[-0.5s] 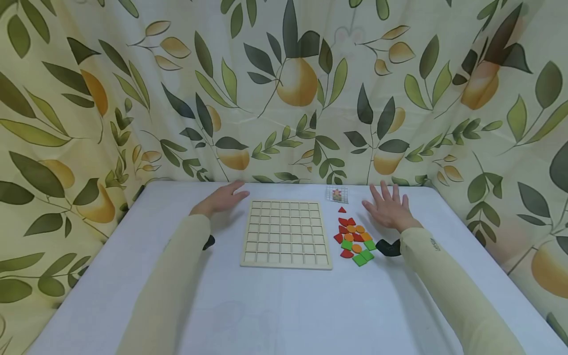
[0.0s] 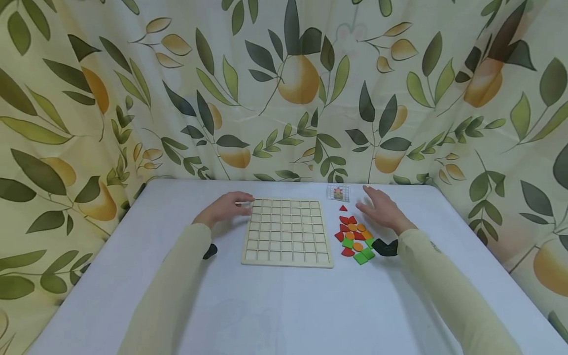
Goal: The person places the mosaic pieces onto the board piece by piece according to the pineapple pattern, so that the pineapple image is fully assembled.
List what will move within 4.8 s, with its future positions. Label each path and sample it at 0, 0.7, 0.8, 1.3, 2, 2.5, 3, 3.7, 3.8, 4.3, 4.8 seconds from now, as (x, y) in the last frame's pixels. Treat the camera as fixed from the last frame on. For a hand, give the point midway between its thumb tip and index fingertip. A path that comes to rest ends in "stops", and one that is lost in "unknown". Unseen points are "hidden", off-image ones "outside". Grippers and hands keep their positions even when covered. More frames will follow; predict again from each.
red triangle tile: (343, 208) (343, 208) (343, 208) (342, 209) (341, 208) (341, 208) (340, 206) (316, 198) (313, 197) (293, 202) (284, 210)
right hand: (369, 197) (357, 200) (356, 201) (350, 207) (349, 207) (349, 208) (348, 206) (327, 197) (323, 196) (302, 201) (292, 209)

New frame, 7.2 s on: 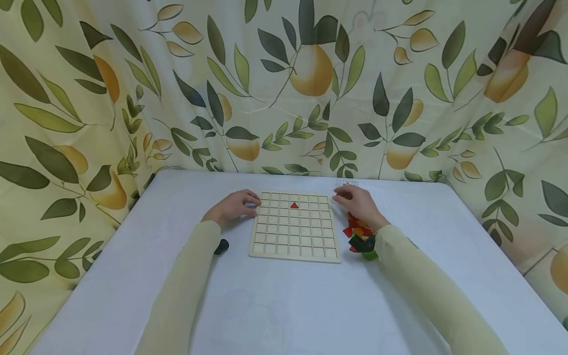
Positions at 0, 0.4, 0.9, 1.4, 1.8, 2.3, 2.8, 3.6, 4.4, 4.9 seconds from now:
right hand: (343, 195) (368, 203) (377, 215) (382, 222) (386, 227) (385, 229) (386, 230) (387, 228) (390, 226) (391, 224)

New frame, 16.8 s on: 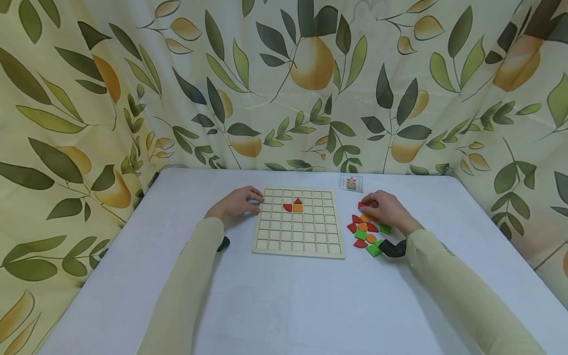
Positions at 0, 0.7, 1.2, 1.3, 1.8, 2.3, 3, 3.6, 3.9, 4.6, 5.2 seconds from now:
red quarter-circle tile: (362, 205) (360, 203) (353, 200) (348, 200) (323, 204) (311, 207) stops
right hand: (370, 207) (366, 205) (359, 203) (355, 202) (330, 206) (318, 209) (316, 208) (316, 208) (316, 207) (355, 205) (384, 215)

